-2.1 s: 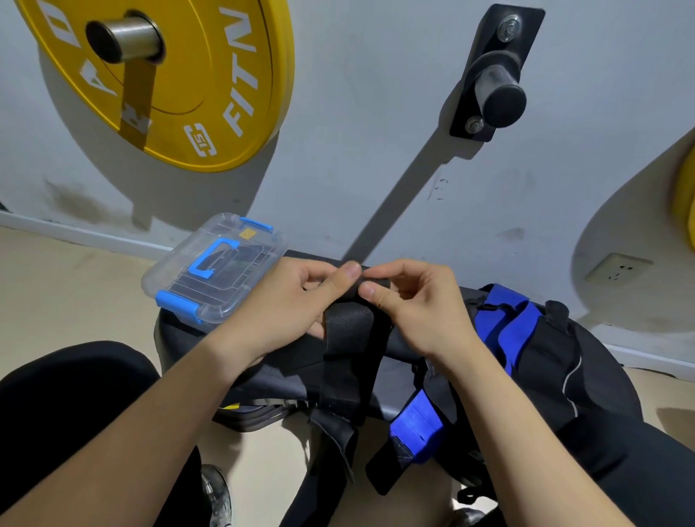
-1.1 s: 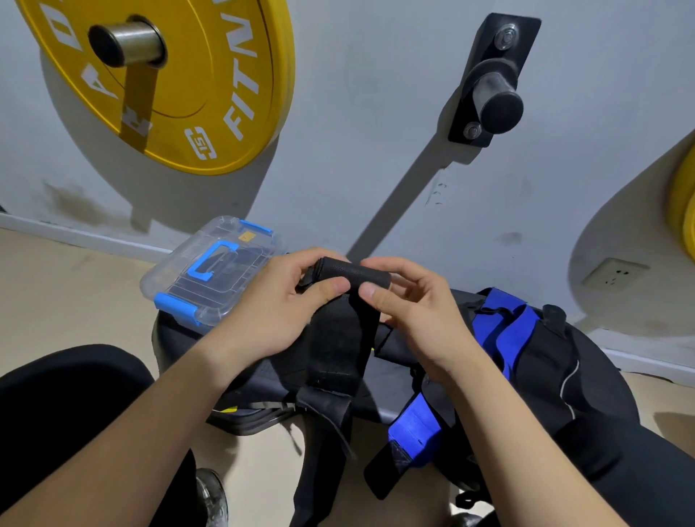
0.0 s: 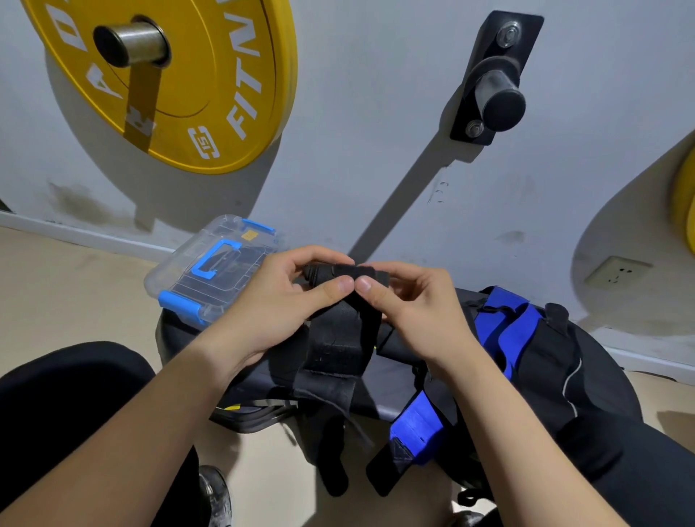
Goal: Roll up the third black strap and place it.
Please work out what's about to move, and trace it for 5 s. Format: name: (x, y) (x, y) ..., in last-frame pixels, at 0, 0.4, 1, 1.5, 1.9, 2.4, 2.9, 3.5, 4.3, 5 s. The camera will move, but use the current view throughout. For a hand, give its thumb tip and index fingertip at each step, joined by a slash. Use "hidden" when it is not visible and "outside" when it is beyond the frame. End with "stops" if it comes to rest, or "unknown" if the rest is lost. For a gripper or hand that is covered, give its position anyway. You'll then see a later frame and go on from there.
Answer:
black strap with yellow lettering: (341, 310) (342, 303) (326, 293) (323, 303) (323, 302) (325, 302) (326, 297) (343, 307) (336, 299) (383, 245)
left hand: (349, 279)/(351, 266) (348, 288)/(345, 265) (334, 269)/(327, 244) (333, 274)/(335, 254) (323, 263)/(336, 261) (318, 264)/(338, 262) (318, 258)/(335, 255) (337, 293)/(354, 262) (349, 263)/(339, 256) (381, 181)/(379, 185)
right hand: (359, 279)/(357, 270) (358, 279)/(357, 266) (335, 321)/(365, 315) (339, 328)/(333, 301) (346, 339)/(335, 313) (332, 309)/(348, 307) (342, 294)/(360, 294) (361, 311)/(352, 293) (354, 284)/(368, 239) (405, 217)/(386, 195)

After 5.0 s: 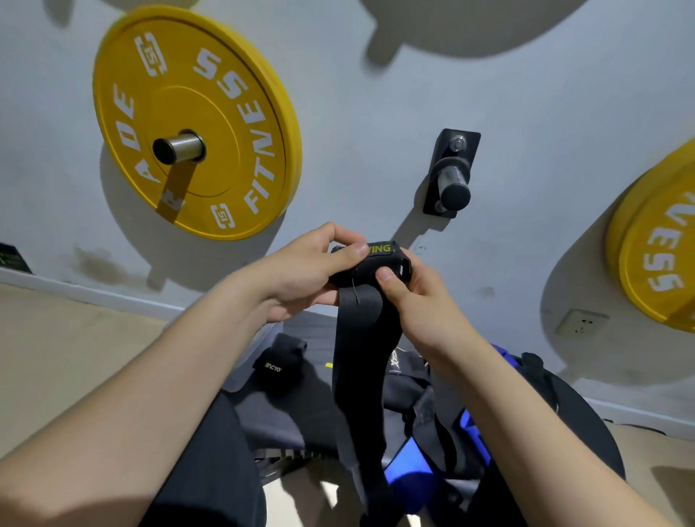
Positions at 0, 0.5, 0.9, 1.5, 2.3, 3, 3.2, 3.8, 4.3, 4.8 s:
black strap with yellow lettering: (367, 293) (367, 275) (376, 276) (363, 275) (354, 271) (364, 256) (362, 253) (363, 259) (361, 269) (364, 275)
left hand: (364, 247)/(363, 250) (360, 260)/(356, 246) (362, 267)/(367, 253) (348, 293)/(349, 264) (373, 299)/(361, 244) (370, 269)/(367, 235) (373, 259)/(364, 236) (391, 267)/(364, 235) (362, 253)/(355, 237) (354, 257)/(338, 253)
right hand: (383, 272)/(368, 257) (374, 268)/(367, 271) (384, 254)/(375, 256) (401, 262)/(393, 252) (361, 259)/(350, 243) (380, 242)/(383, 239) (379, 248)/(371, 243) (366, 295)/(366, 245) (380, 283)/(371, 230) (366, 276)/(358, 257)

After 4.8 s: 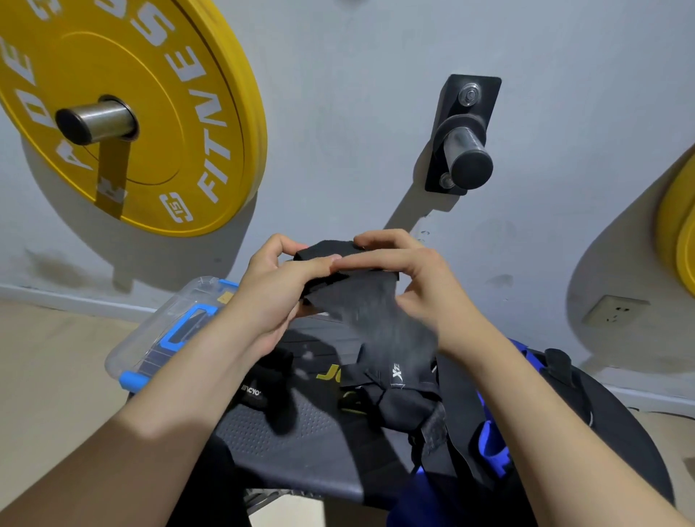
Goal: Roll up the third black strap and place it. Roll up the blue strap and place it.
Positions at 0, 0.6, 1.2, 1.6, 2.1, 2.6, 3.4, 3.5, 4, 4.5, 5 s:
black strap with yellow lettering: (350, 288) (369, 279) (352, 276) (355, 275) (338, 285) (308, 311) (222, 408) (218, 406) (219, 409) (258, 414) (258, 414)
left hand: (334, 263)/(314, 257) (345, 285)/(370, 278) (368, 281)/(346, 243) (358, 251)/(351, 272) (350, 266)/(337, 252) (297, 307)/(312, 274) (224, 374)/(230, 360) (222, 375)/(228, 363) (225, 369)/(234, 361) (318, 368)/(319, 368) (436, 411)/(436, 414)
right hand: (351, 291)/(338, 266) (385, 245)/(393, 257) (356, 258)/(347, 272) (367, 253)/(363, 262) (345, 271)/(354, 279) (297, 291)/(282, 294) (236, 425)/(253, 396) (238, 414)/(253, 388) (248, 421)/(257, 383) (372, 381)/(380, 385) (519, 471)/(512, 447)

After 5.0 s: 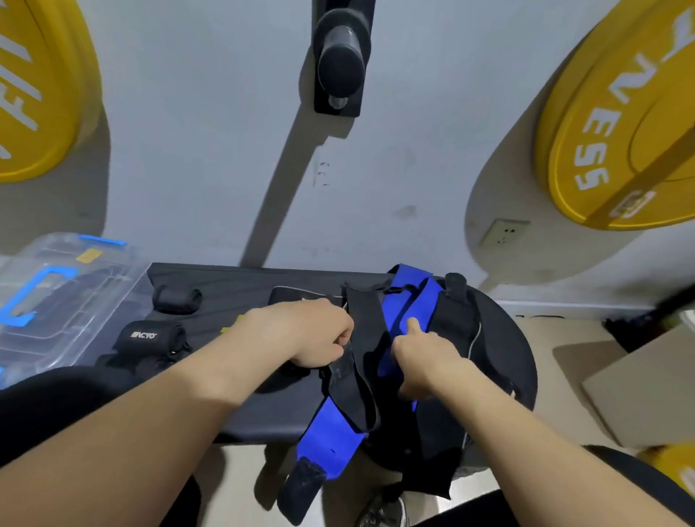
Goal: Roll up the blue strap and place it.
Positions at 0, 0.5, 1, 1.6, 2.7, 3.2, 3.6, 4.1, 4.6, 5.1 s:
blue strap: (331, 437) (395, 267) (317, 259) (344, 348) (313, 447) (318, 462) (334, 433) (284, 379) (282, 407) (225, 468)
blue strap: (408, 283) (408, 283) (408, 283) (408, 283) (408, 283) (408, 283) (405, 297) (380, 316) (347, 341) (365, 298)
black wrap with white piping: (458, 326) (458, 326) (438, 384) (444, 364) (464, 341) stops
left hand: (336, 344)/(337, 348) (392, 343)/(399, 238) (354, 242)/(319, 234) (398, 313)/(345, 307) (310, 419)/(320, 416) (345, 453)/(353, 417) (346, 392)/(364, 378) (317, 330)/(324, 339) (276, 362)/(274, 356) (254, 478)/(219, 426)
right hand: (416, 384)/(411, 366) (394, 267)/(410, 257) (417, 371)/(433, 330) (440, 397)/(455, 366) (387, 401)/(374, 377) (397, 372)/(375, 354) (402, 360)/(388, 338) (408, 377)/(395, 346) (317, 376)/(317, 374) (308, 335)/(352, 302)

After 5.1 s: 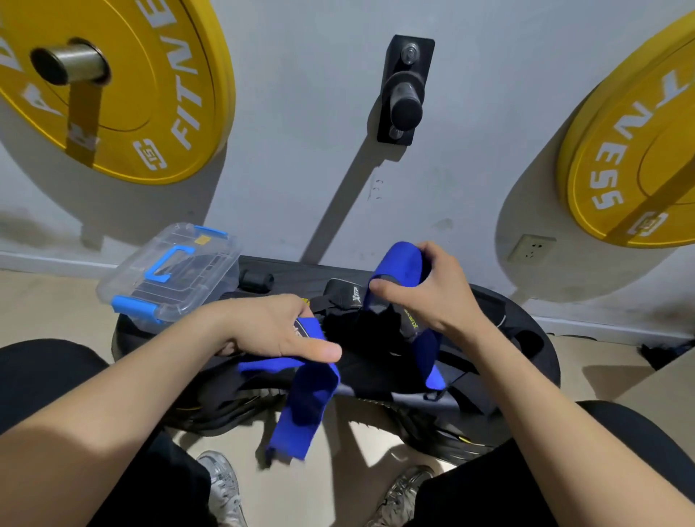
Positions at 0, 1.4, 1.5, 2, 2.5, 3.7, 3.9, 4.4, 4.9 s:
blue strap: (306, 380) (298, 349) (299, 351) (303, 300) (321, 232) (300, 198) (304, 176) (297, 172) (285, 240)
blue strap: (407, 283) (359, 355) (358, 359) (356, 359) (334, 307) (328, 267) (328, 268) (324, 272) (323, 273)
left hand: (343, 359)/(308, 345) (299, 356)/(305, 336) (298, 342)/(300, 338) (290, 263)/(296, 254) (328, 250)/(324, 273) (306, 177)/(321, 171) (309, 174)/(328, 173) (308, 179)/(316, 181) (293, 171)/(275, 164)
right hand: (375, 283)/(403, 269) (353, 316)/(360, 319) (338, 316)/(340, 326) (334, 297)/(333, 313) (359, 210)/(348, 219) (328, 181)/(336, 190) (322, 184)/(337, 190) (307, 191)/(317, 219) (319, 191)/(312, 215)

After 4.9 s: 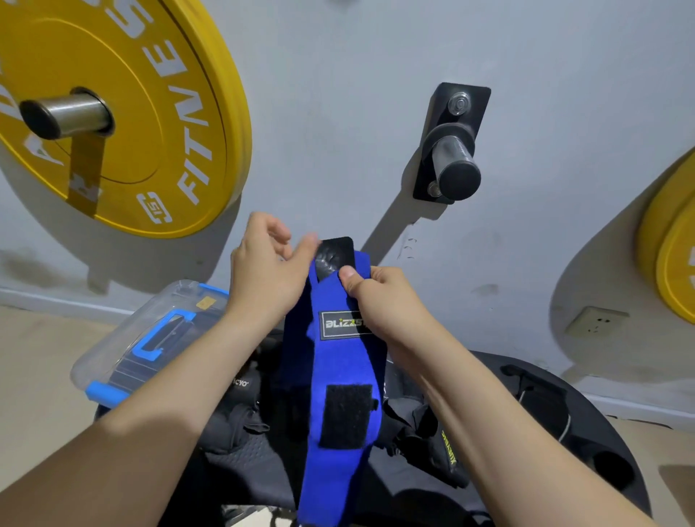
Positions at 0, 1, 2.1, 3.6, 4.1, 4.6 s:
blue strap: (298, 331) (318, 384) (336, 526) (336, 484) (340, 486) (343, 501)
blue strap: (343, 375) (453, 297) (333, 316) (350, 310) (357, 310) (354, 327)
left hand: (312, 243)/(291, 235) (334, 329)/(334, 347) (329, 254)/(325, 239) (348, 249)/(338, 259) (344, 237)/(359, 261) (341, 248)/(353, 274)
right hand: (343, 269)/(333, 298) (482, 240)/(437, 226) (354, 289)/(368, 277) (369, 267)/(369, 255) (367, 272)/(365, 258) (363, 281)/(362, 263)

